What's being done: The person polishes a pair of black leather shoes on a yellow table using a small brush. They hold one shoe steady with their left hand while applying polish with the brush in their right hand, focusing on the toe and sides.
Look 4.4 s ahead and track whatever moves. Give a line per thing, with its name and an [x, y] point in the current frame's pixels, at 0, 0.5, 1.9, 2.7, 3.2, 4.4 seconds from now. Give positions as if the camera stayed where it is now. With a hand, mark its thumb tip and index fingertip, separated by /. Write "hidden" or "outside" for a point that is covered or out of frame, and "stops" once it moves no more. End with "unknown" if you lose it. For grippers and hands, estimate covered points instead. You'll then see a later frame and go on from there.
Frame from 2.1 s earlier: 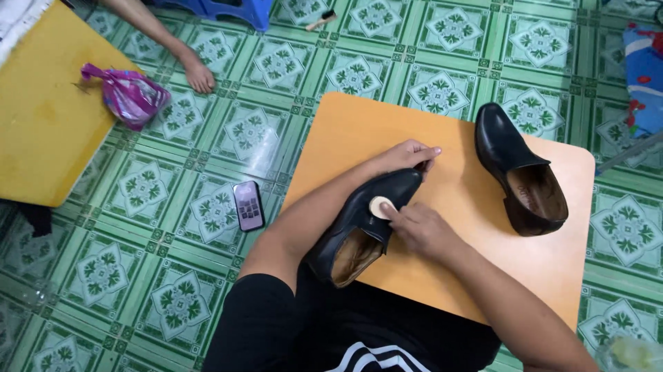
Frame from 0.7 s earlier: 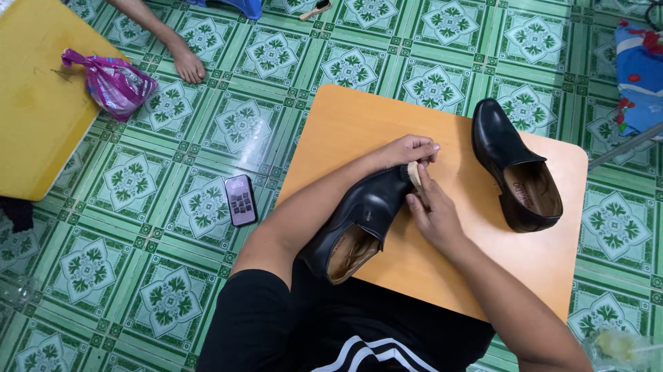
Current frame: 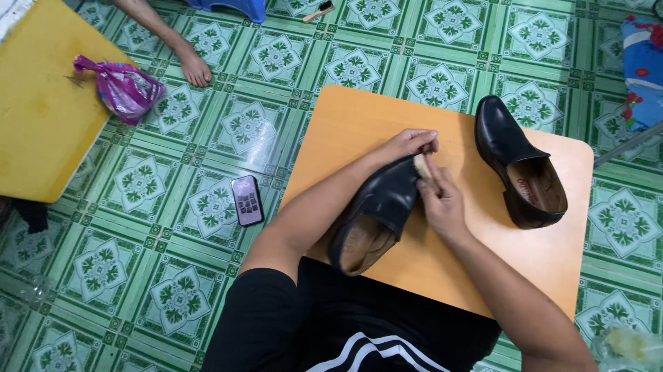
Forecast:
black leather shoe: [379, 212] [408, 196] [411, 196] [409, 195] [405, 197] [402, 202]
small wooden polish brush: [424, 169] [454, 153] [434, 180] [436, 175] [413, 189] [419, 180]
left hand: [436, 134]/[438, 150] [440, 144]/[444, 147] [448, 146]/[448, 146] [448, 148]/[448, 144] [448, 148]/[448, 145] [446, 154]/[445, 151]
right hand: [419, 182]/[431, 156] [456, 164]/[460, 140] [441, 194]/[434, 179] [440, 188]/[442, 168] [425, 200]/[420, 182] [429, 191]/[422, 172]

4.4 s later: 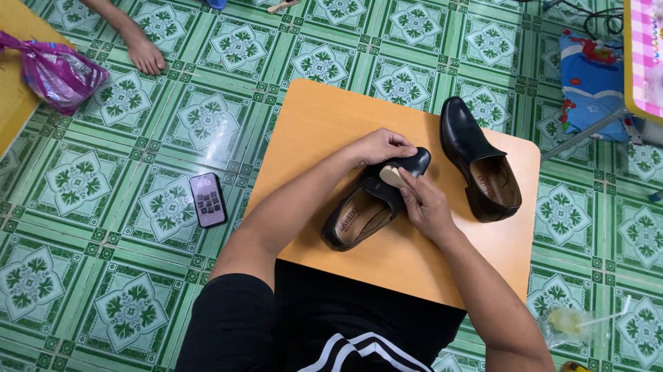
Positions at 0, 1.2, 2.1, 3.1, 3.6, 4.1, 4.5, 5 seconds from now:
small wooden polish brush: [394, 178] [402, 176] [406, 177] [404, 177] [403, 177] [408, 173] [423, 164] [424, 163]
right hand: [403, 188]/[397, 169] [407, 189]/[407, 167] [409, 189]/[409, 169] [408, 190]/[409, 170] [408, 191]/[409, 170] [413, 189]/[417, 169] [432, 177]/[434, 158] [430, 176]/[432, 157]

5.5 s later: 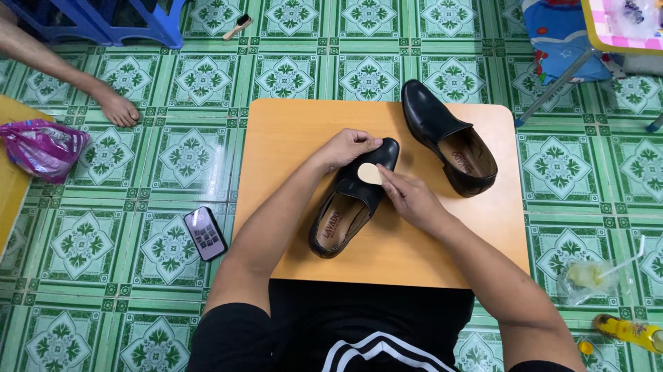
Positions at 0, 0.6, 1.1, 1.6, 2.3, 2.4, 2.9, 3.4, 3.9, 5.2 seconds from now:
small wooden polish brush: [373, 175] [370, 176] [369, 180] [365, 187] [369, 171] [368, 171] [363, 177] [355, 185] stops
right hand: [384, 184]/[376, 168] [379, 186]/[372, 169] [377, 191]/[369, 174] [377, 198]/[368, 181] [380, 183]/[373, 166] [377, 183]/[368, 166] [376, 189]/[368, 171] [369, 197]/[360, 179] stops

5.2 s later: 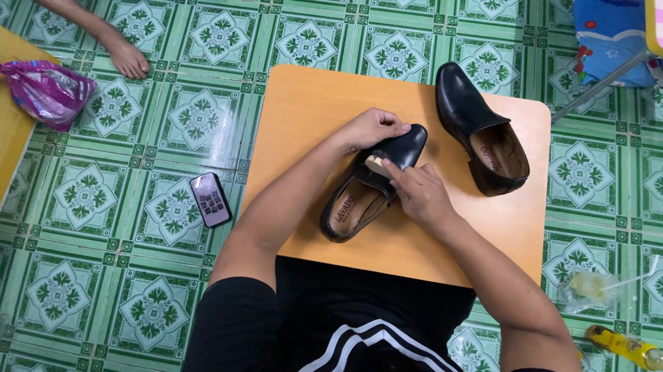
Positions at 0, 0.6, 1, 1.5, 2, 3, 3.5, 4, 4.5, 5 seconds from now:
small wooden polish brush: [380, 166] [378, 169] [375, 172] [377, 168] [377, 169] [376, 170] [378, 171] [378, 176] [400, 163] [401, 162]
right hand: [392, 182]/[384, 163] [392, 183]/[384, 164] [389, 185]/[380, 165] [390, 182]/[383, 162] [390, 183]/[381, 163] [391, 182]/[382, 164] [392, 186]/[381, 166] [394, 189]/[384, 170] [410, 173]/[408, 149] [411, 169]/[423, 141]

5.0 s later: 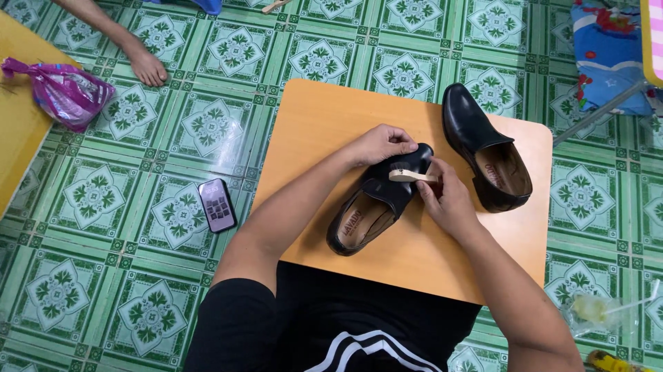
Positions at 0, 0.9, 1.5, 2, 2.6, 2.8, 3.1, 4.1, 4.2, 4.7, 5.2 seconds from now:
small wooden polish brush: [409, 176] [411, 171] [413, 169] [413, 164] [421, 162] [419, 162] [420, 162] [415, 168] [415, 168] [408, 177] [416, 172]
right hand: [418, 182]/[431, 156] [431, 185]/[438, 165] [427, 183]/[434, 171] [426, 183]/[431, 172] [440, 170]/[435, 177] [440, 171]/[434, 182] [428, 178]/[425, 186] [438, 178]/[437, 179] [437, 176]/[436, 179] [430, 184]/[431, 178] [441, 179]/[440, 177]

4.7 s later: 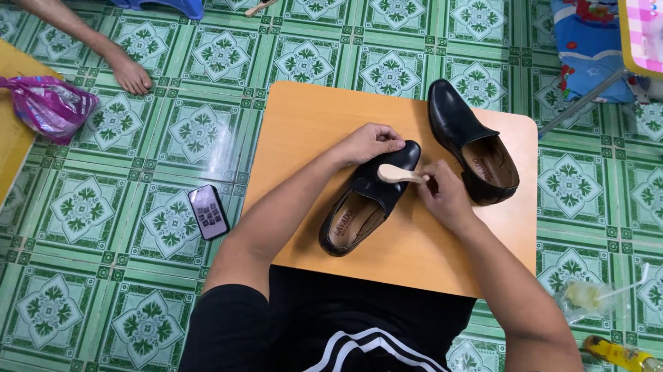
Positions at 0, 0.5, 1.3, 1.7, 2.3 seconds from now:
small wooden polish brush: [398, 175] [405, 170] [392, 182] [377, 191] [380, 183]
right hand: [420, 181]/[421, 175] [431, 176]/[430, 173] [406, 200]/[397, 182] [394, 205]/[383, 190] [395, 202]/[389, 192]

